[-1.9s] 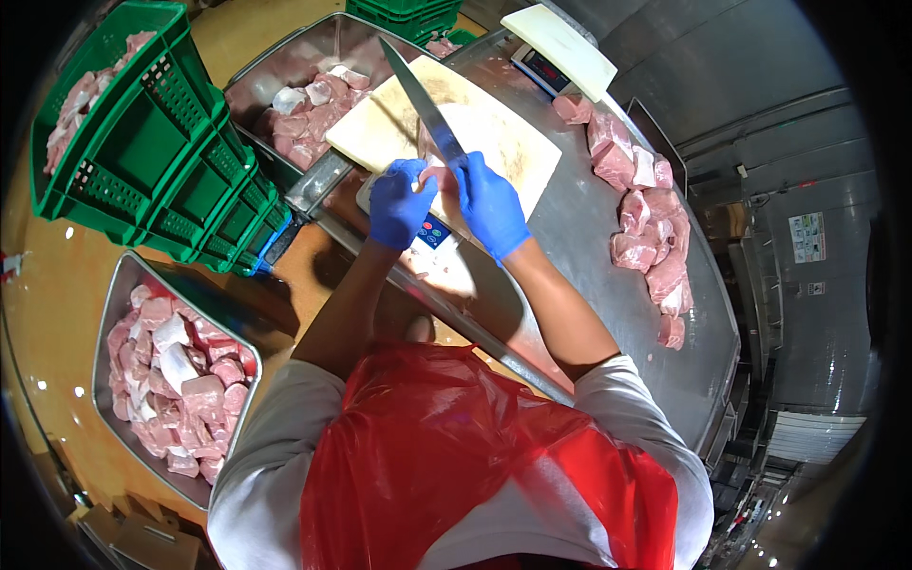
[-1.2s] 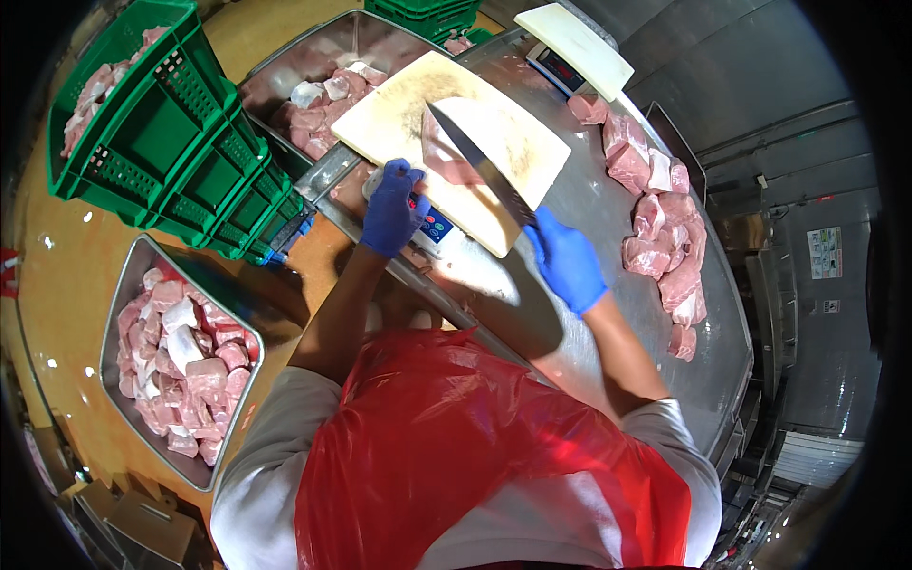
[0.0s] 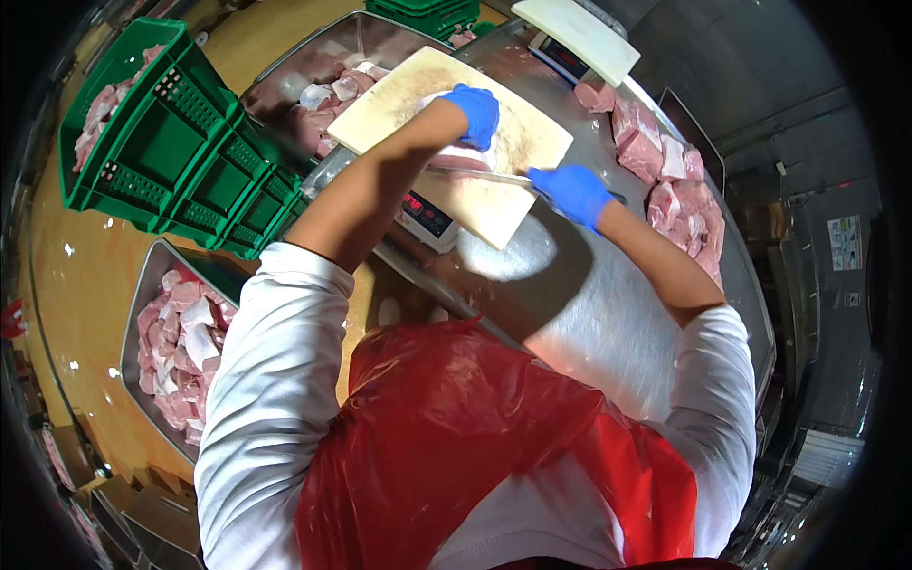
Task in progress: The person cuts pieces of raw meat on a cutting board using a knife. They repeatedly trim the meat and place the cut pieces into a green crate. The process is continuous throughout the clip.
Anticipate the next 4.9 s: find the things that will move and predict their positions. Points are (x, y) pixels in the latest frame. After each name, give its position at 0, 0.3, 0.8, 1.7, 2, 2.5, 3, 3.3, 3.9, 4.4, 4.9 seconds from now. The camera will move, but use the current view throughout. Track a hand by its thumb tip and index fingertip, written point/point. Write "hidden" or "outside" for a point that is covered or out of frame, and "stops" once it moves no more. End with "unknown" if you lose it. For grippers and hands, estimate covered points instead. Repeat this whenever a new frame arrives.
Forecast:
large chef's knife: (492, 177) (566, 202) (577, 186) (475, 148) (431, 155) (477, 152) (490, 196) (581, 204) (580, 200) (557, 192) (560, 178)
fat-capped chunk of raw meat: (456, 142) (461, 134) (470, 133) (434, 128) (434, 128) (434, 128) (434, 128) (434, 128) (434, 128) (434, 128) (482, 148)
small meat sliver: hidden (556, 192) (577, 151) (458, 125) hidden hidden hidden hidden hidden hidden hidden
fatty meat trimming: hidden hidden hidden hidden (416, 162) (414, 167) (400, 177) (443, 201) (465, 216) hidden hidden
left hand: (477, 143)/(478, 136) (444, 109)/(446, 99) (463, 162)/(500, 134) (414, 167)/(406, 156) (415, 172)/(408, 174) (421, 161)/(415, 158) (391, 179)/(382, 179) (441, 195)/(435, 176) (473, 223)/(474, 222) (149, 50)/(133, 48) (462, 167)/(501, 112)
right hand: (544, 190)/(532, 179) (606, 235)/(607, 229) (575, 229)/(570, 230) (499, 203)/(508, 198) (472, 194)/(477, 182) (515, 207)/(527, 202) (546, 226)/(545, 213) (582, 242)/(588, 238) (577, 248)/(575, 252) (555, 238)/(558, 237) (553, 224)/(556, 228)

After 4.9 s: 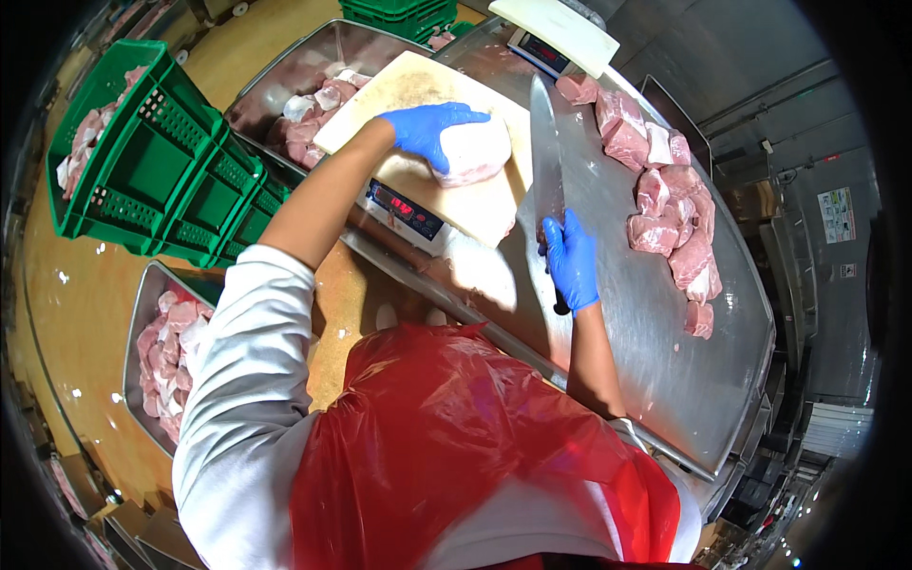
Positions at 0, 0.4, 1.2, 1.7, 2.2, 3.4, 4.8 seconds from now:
large chef's knife: (549, 174) (446, 136) (483, 184) (536, 231) (543, 134) (491, 256) (562, 234)
thin meat trimming: hidden hidden (428, 183) (250, 155) hidden hidden hidden
left hand: (451, 169)/(486, 112) (443, 172)/(431, 180) (425, 188)/(410, 174) (262, 150)/(251, 147) (360, 89)/(370, 65) (380, 163)/(382, 156) (113, 94)/(100, 93)
right hand: (545, 220)/(548, 223) (469, 182)/(480, 177) (521, 238)/(528, 229) (571, 268)/(576, 258) (528, 150)/(520, 149) (517, 303)/(526, 296) (548, 272)/(551, 276)

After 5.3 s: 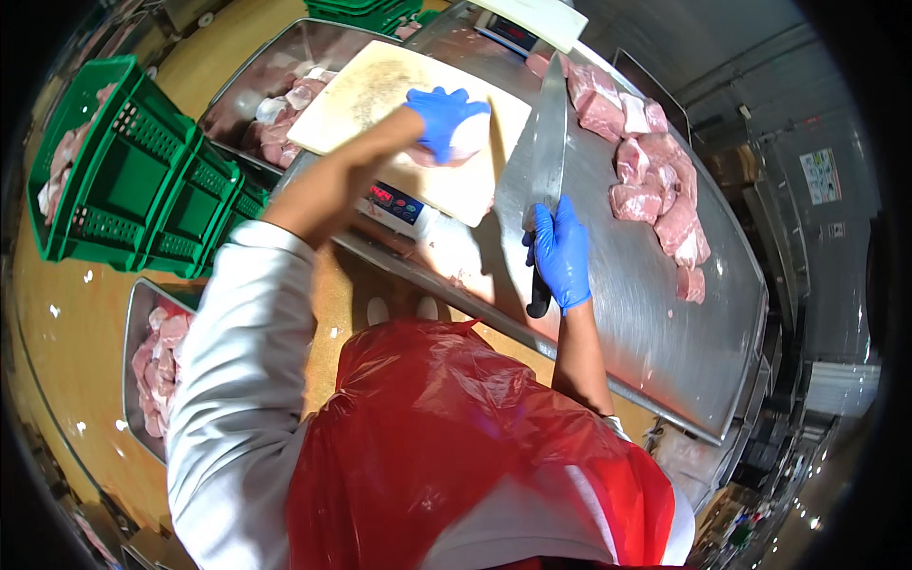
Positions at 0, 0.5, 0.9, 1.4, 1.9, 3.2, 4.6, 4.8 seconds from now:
large chef's knife: (546, 164) (503, 174) (371, 125) (532, 113) (483, 171) (522, 207) (484, 151) (440, 116)
fat-capped chunk of raw meat: (453, 134) (431, 113) (431, 113) (431, 113) (431, 113) (431, 113) (412, 121) (416, 119)
small meat trimming: hidden hidden hidden hidden (398, 153) (126, 72) hidden hidden
left hand: (452, 163)/(484, 116) (400, 166)/(402, 139) (362, 204)/(363, 188) (446, 178)/(447, 162) (405, 152)/(401, 155) (123, 79)/(118, 67) (420, 124)/(407, 117) (405, 121)/(395, 116)
right hand: (539, 211)/(542, 211) (517, 226)/(519, 226) (421, 152)/(427, 145) (548, 165)/(555, 160) (523, 218)/(532, 216) (516, 248)/(522, 248) (504, 210)/(515, 204) (458, 168)/(470, 162)

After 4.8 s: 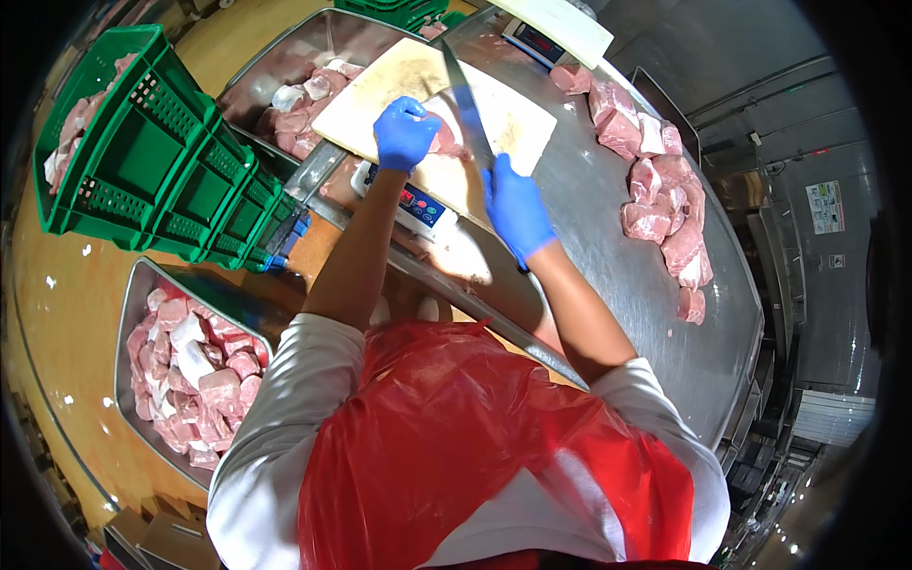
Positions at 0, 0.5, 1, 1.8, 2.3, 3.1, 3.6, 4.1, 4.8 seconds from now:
large chef's knife: (470, 121) (471, 185) (541, 205) (427, 116) (506, 206) (480, 187) (545, 186) (568, 167) (580, 65)
fat-capped chunk of raw meat: (446, 123) (454, 122) (454, 122) (465, 127) (453, 121) (453, 121) (453, 121) (453, 121) (393, 8)
thin meat slice: hidden hidden hidden hidden (435, 141) (343, 158) (93, 98) hidden hidden
left hand: (431, 122)/(421, 116) (357, 131)/(357, 130) unknown
right hand: (485, 175)/(496, 170) (507, 231)/(510, 218) (549, 257)/(557, 255) (465, 162)/(469, 157) (545, 249)/(551, 238) (515, 226)/(519, 216) (548, 237)/(555, 234) (553, 184)/(546, 177) (567, 94)/(559, 70)

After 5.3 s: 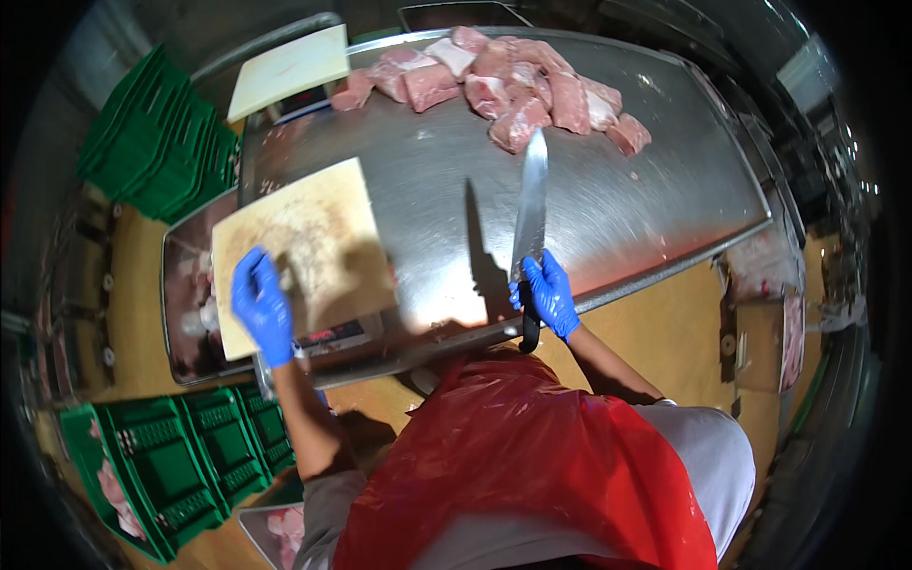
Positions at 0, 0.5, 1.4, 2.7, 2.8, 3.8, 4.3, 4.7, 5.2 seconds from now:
large chef's knife: (530, 221) (570, 237) (563, 184) (494, 191) (490, 194) (366, 266) (368, 265) (309, 259) (452, 237)
long chunk of raw meat: (517, 127) (456, 121) (366, 202) (303, 239) (304, 242) (314, 247) (313, 241) (311, 234) (319, 232)
thick meat end slice: hidden hidden hidden hidden hidden (316, 284) (315, 285) (306, 279) (108, 439)
left hand: (268, 267)/(264, 256) (459, 154)/(449, 120) (389, 228)/(396, 222) (318, 254)/(289, 207) (318, 262)/(293, 211) (308, 290)/(291, 287) (326, 272)/(306, 276) (298, 272)/(288, 278) (105, 476)/(98, 456)
right hand: (522, 262)/(518, 263) (570, 272)/(571, 277) (563, 218)/(560, 223) (505, 231)/(505, 235) (501, 234)/(502, 237) (428, 278)/(425, 266) (418, 270)/(416, 257) (352, 264)/(354, 253) (485, 268)/(492, 261)

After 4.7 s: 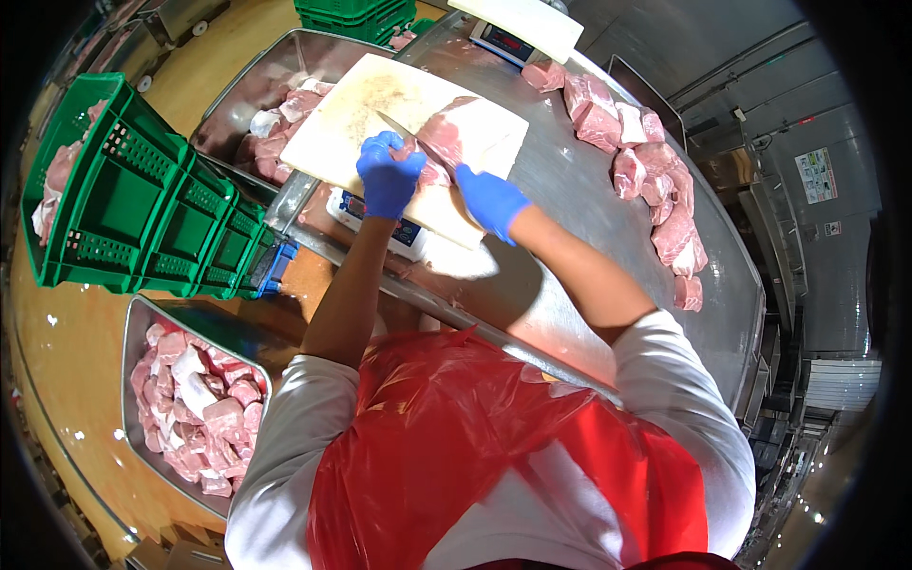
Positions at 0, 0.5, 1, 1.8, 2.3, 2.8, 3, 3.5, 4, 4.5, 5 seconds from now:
large chef's knife: (430, 152) (548, 242) (561, 229) (595, 265) (528, 177) (389, 142) (349, 121) (481, 214) (530, 203) (559, 242) (383, 164)
long chunk of raw meat: (455, 138) (461, 143) (461, 143) (452, 156) (433, 147) (399, 138) (406, 138) (403, 135) (403, 135) (411, 159) (417, 159)
thick meat end slice: (420, 164) (107, 123) (65, 161) (65, 161) (65, 161) (65, 161) (65, 161) (65, 161) (65, 161) (65, 161) hidden
left hand: (415, 154)/(405, 149) (70, 151)/(83, 128) (114, 91)/(101, 84) (421, 209)/(441, 206) (420, 187)/(429, 142) (362, 159)/(349, 163) (367, 159)/(355, 164) (314, 178)/(311, 181) (222, 60)/(222, 21) (352, 170)/(361, 160) (387, 208)/(380, 199)
right hand: (461, 189)/(465, 183) (551, 285)/(558, 285) (557, 273)/(559, 277) (580, 301)/(579, 304) (532, 225)/(537, 224) (424, 191)/(433, 181) (383, 160)/(387, 149) (542, 253)/(544, 240) (529, 251)/(534, 254) (549, 281)/(551, 285) (417, 223)/(421, 207)

